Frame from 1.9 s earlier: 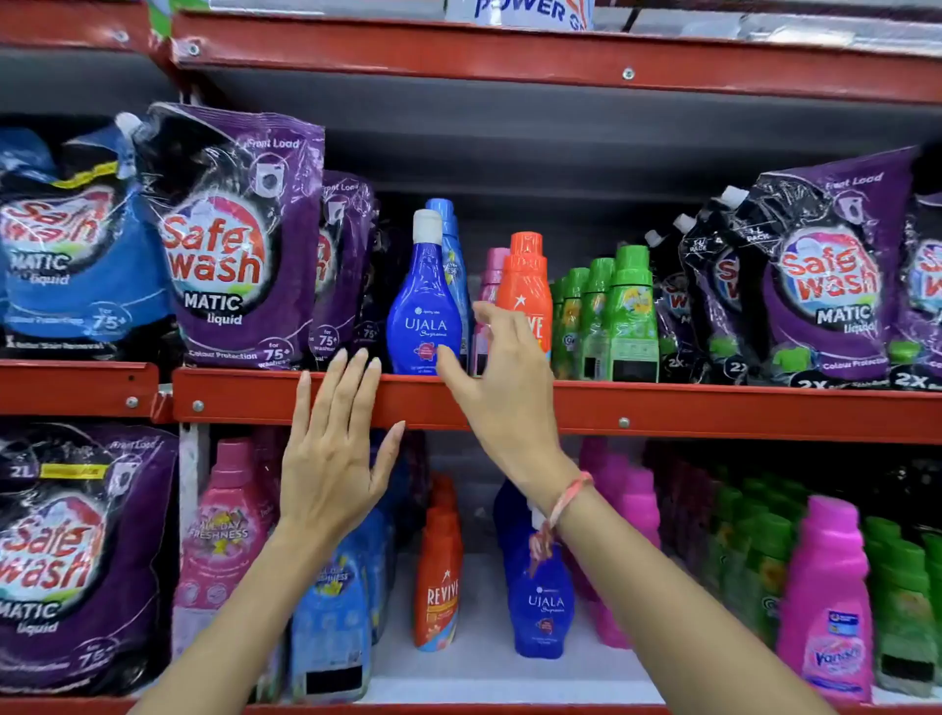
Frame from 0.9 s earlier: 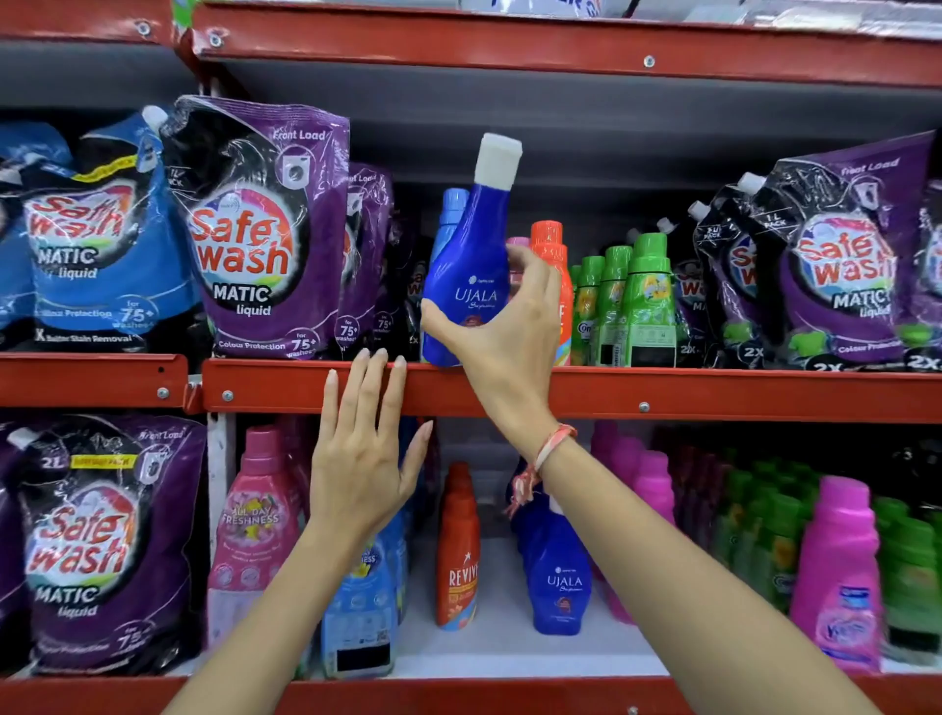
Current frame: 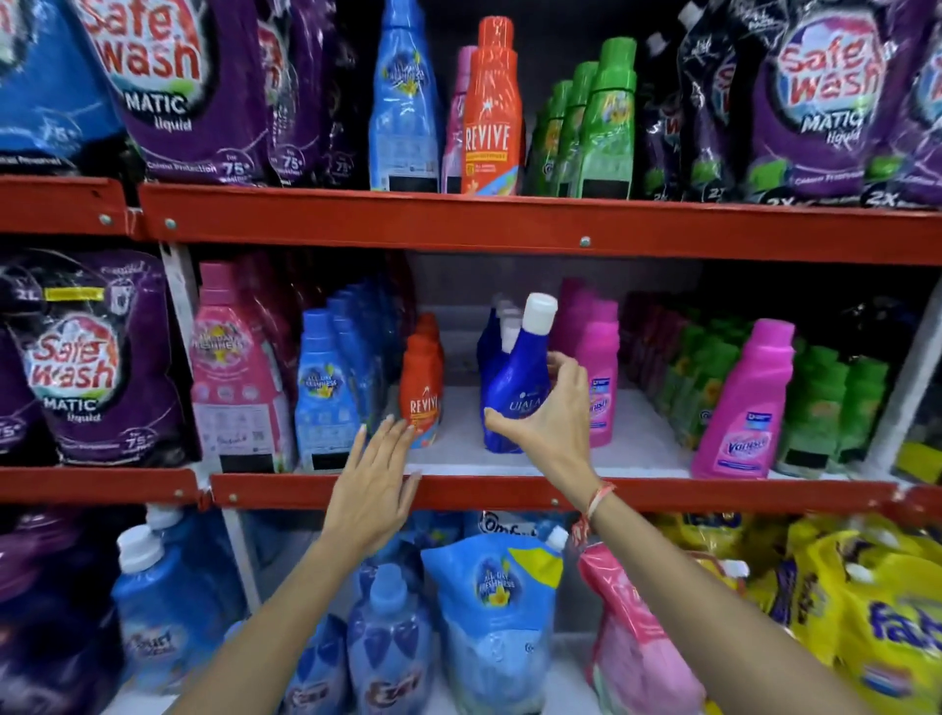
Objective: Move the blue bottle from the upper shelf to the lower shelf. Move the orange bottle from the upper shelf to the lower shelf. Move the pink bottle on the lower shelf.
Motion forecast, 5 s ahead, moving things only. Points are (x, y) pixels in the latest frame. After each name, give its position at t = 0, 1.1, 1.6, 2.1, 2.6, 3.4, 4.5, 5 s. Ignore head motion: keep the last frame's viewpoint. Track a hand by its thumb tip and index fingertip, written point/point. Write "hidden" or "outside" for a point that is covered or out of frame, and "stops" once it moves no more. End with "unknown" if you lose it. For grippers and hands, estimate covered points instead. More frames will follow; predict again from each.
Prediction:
dark blue Ujala bottle with white cap: (520, 380) (515, 417) stops
orange Revive bottle: (492, 115) (492, 115) (492, 115) (506, 103) (545, 162) (435, 414) stops
left hand: (416, 471)/(404, 433) (420, 476)/(400, 471) (420, 476)/(393, 476) (419, 477)/(396, 471) (427, 503)/(396, 470) (421, 532)/(395, 470) (427, 504)/(397, 484) (429, 487)/(388, 490)
right hand: (487, 414)/(541, 361) (503, 357)/(531, 334) (471, 164)/(524, 129) (477, 143)/(512, 133) (507, 205)/(546, 184) (413, 437)/(450, 418) (638, 426)/(668, 409) (702, 428)/(781, 427)

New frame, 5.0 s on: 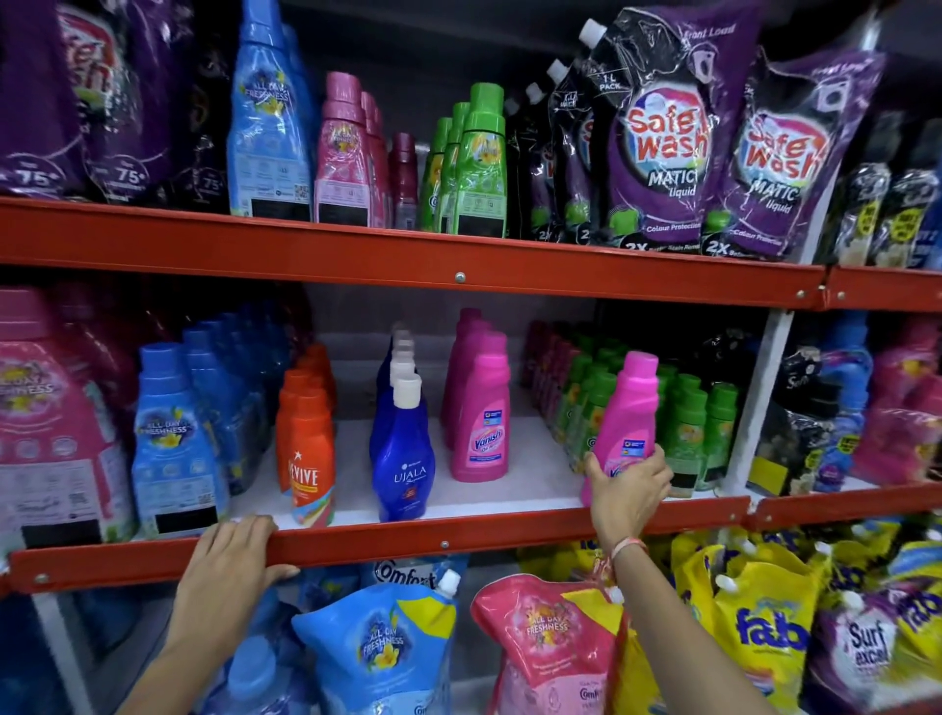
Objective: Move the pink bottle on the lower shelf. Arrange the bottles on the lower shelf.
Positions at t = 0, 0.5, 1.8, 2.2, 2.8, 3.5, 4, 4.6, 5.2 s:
orange Revive bottle: (311, 463) (311, 463) (311, 463) (311, 463) (291, 462) (301, 461) (281, 465) stops
pink Vanish bottle: (626, 429) (548, 426) (492, 433) stops
left hand: (302, 542)/(257, 548) (300, 540)/(254, 550) (245, 445)/(278, 453) (229, 445)/(303, 450) (222, 438)/(299, 452) (252, 448)/(288, 458) (232, 443)/(291, 457) (353, 438)/(392, 454) (356, 434)/(406, 451)
right hand: (586, 457)/(654, 452) (514, 449)/(577, 433) (333, 450)/(307, 491) (337, 452)/(313, 477) (321, 451)/(296, 486) (311, 439)/(310, 473) (307, 462)/(300, 477) (427, 444)/(429, 448) (430, 453)/(415, 461)

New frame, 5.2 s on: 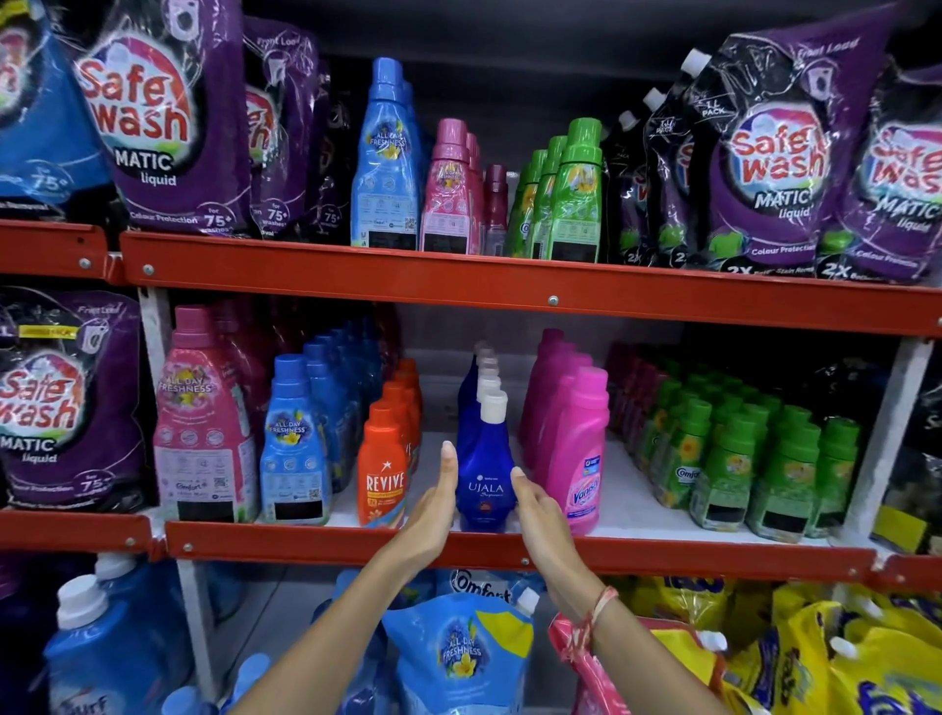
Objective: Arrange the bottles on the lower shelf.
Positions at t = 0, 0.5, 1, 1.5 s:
left hand: (449, 445)/(492, 466) (532, 462)/(554, 476) (568, 462)/(570, 482) (581, 482)/(551, 454)
right hand: (515, 469)/(499, 476) (624, 447)/(610, 451) (608, 455)/(593, 451) (592, 480)/(596, 464)

